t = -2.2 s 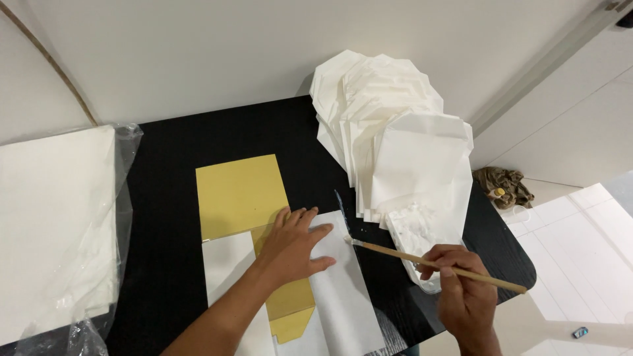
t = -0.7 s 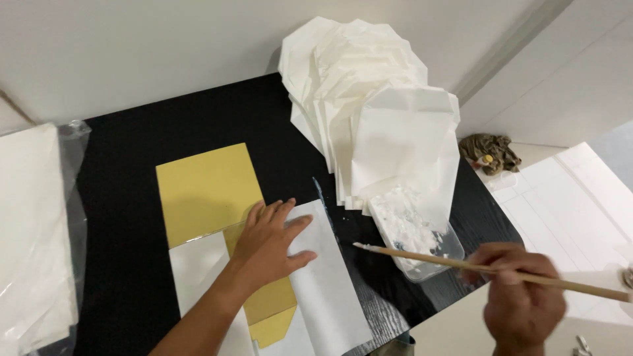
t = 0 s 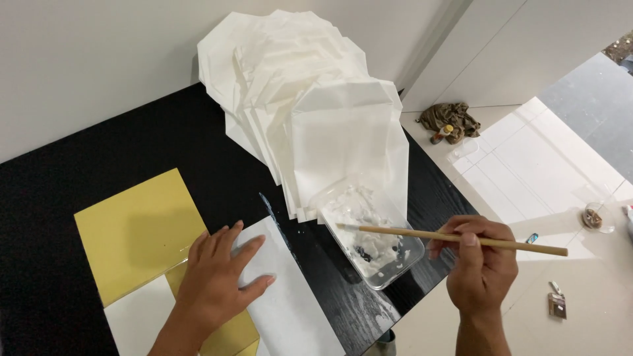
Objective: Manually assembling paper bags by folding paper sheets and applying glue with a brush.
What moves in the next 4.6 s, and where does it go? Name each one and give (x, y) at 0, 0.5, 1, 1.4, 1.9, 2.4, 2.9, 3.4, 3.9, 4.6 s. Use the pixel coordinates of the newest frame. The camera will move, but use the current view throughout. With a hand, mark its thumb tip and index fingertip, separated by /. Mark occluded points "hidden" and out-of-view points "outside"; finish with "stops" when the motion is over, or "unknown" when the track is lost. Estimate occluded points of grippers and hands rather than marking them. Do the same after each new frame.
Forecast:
wooden glue brush: (451, 238) (458, 234) (402, 265) (403, 272) (391, 280) (386, 297) (394, 312) (422, 336) (414, 334) (429, 341)
right hand: (468, 231)/(467, 224) (484, 226)/(483, 220) (435, 264)/(432, 257) (426, 263)/(426, 261) (409, 274)/(408, 273) (400, 295)/(401, 292) (411, 309)/(414, 303) (437, 329)/(443, 323) (428, 321)/(431, 316) (445, 330)/(448, 325)

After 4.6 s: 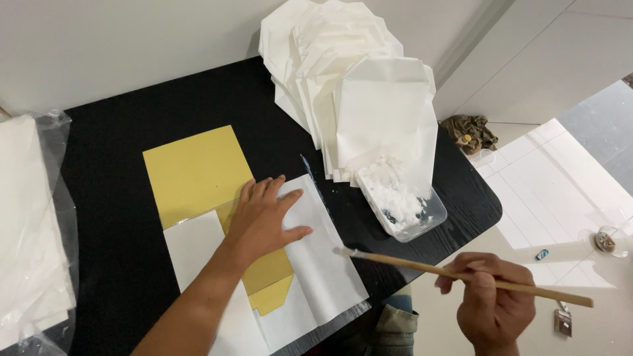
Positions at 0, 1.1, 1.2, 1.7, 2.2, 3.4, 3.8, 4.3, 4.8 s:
wooden glue brush: (460, 276) (487, 313) (495, 311) (503, 318) (496, 316) (531, 231) (493, 264) (481, 286) (473, 274)
right hand: (475, 267)/(478, 262) (500, 302)/(499, 297) (511, 302)/(514, 296) (518, 307)/(518, 302) (515, 311)/(513, 302) (572, 226)/(583, 225) (563, 261)/(569, 257) (508, 281)/(510, 273) (502, 271)/(504, 266)

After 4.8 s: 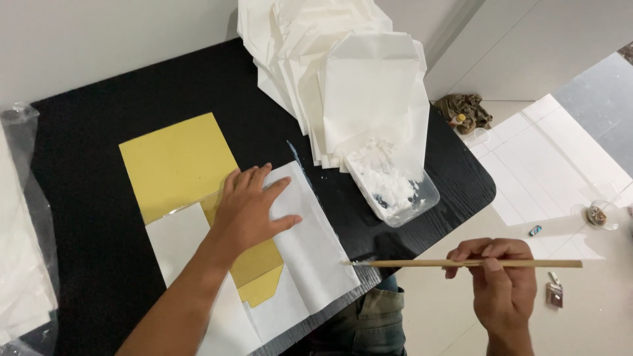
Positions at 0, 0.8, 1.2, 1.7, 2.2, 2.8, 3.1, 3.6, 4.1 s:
wooden glue brush: (462, 263) (466, 265) (459, 254) (464, 250) (436, 227) (462, 258) (462, 237) (411, 193) (389, 160)
right hand: (491, 259)/(492, 254) (496, 250)/(496, 250) (493, 242)/(493, 239) (512, 237)/(513, 234) (469, 216)/(468, 212) (492, 237)/(492, 235) (494, 214)/(494, 211) (428, 170)/(424, 168) (405, 139)/(399, 135)

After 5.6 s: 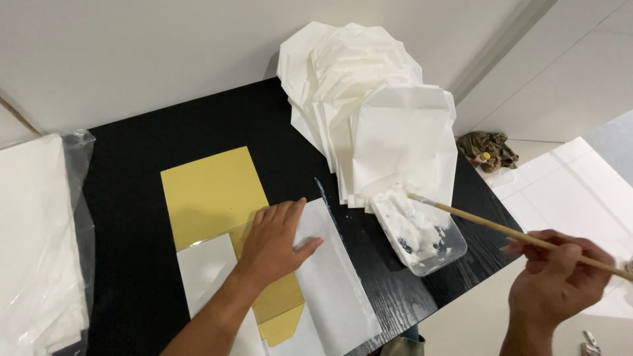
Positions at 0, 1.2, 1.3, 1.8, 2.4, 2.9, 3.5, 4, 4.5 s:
wooden glue brush: (514, 234) (472, 256) stops
white paper sheet: (279, 295) (280, 298) (280, 300) (276, 297) (272, 300) (280, 297) (278, 299) (275, 298) (245, 313)
left hand: (319, 238)/(300, 200) (282, 212)/(277, 182) (281, 212)/(280, 184) (272, 227)/(277, 188) (270, 220)/(275, 189) (274, 220)/(279, 189) (219, 286)/(225, 254) (232, 308)/(206, 270) (229, 309)/(205, 271)
right hand: (573, 240)/(577, 237) (432, 287)/(389, 276) (432, 275)/(382, 264) (393, 204)/(351, 213) (390, 243)/(336, 248) (376, 274)/(342, 256) (364, 264)/(338, 256) (366, 256)/(332, 244) (295, 250)/(245, 261)

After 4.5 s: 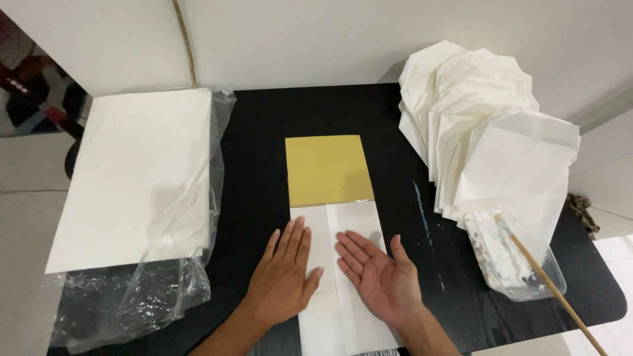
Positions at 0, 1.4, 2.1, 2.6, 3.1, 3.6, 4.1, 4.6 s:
white paper sheet: (341, 275) (345, 272) (349, 275) (349, 280) (345, 271) (339, 231) (339, 222) (334, 217)
yellow cardboard template: (332, 200) (332, 200) (332, 200) (332, 200) (333, 205) (329, 168) (328, 160) (318, 156)
left hand: (319, 270)/(305, 231) (320, 268)/(306, 229) (321, 267)/(307, 228) (331, 275)/(328, 237) (339, 266)/(338, 240) (338, 237)/(332, 204) (332, 309)/(325, 217) (339, 293)/(325, 223)
right hand: (398, 234)/(349, 231) outside/(341, 326) (331, 280)/(334, 234) outside/(371, 335) (373, 315)/(371, 278) (357, 279)/(359, 229) (374, 284)/(351, 231) (381, 258)/(354, 224)

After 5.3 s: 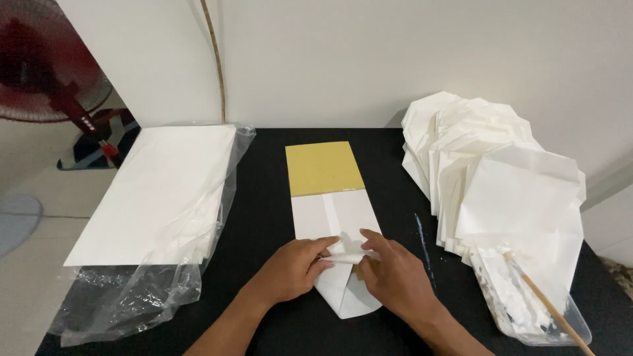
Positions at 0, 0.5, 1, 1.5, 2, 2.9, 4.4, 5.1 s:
white paper sheet: (338, 249) (329, 242) (329, 245) (323, 244) (326, 245) (334, 239) (330, 234) (332, 246)
left hand: (326, 264)/(336, 242) (317, 246)/(319, 223) (339, 252)/(320, 204) (343, 251)/(309, 198) (319, 259)/(321, 214) (329, 236)/(315, 211) (324, 270)/(325, 234) (330, 299)/(324, 238)
right hand: (366, 271)/(366, 234) (363, 253)/(352, 239) (349, 275)/(349, 238) (343, 284)/(343, 244) (349, 268)/(346, 243) (350, 255)/(360, 225) (350, 264)/(347, 229) (345, 293)/(340, 235)

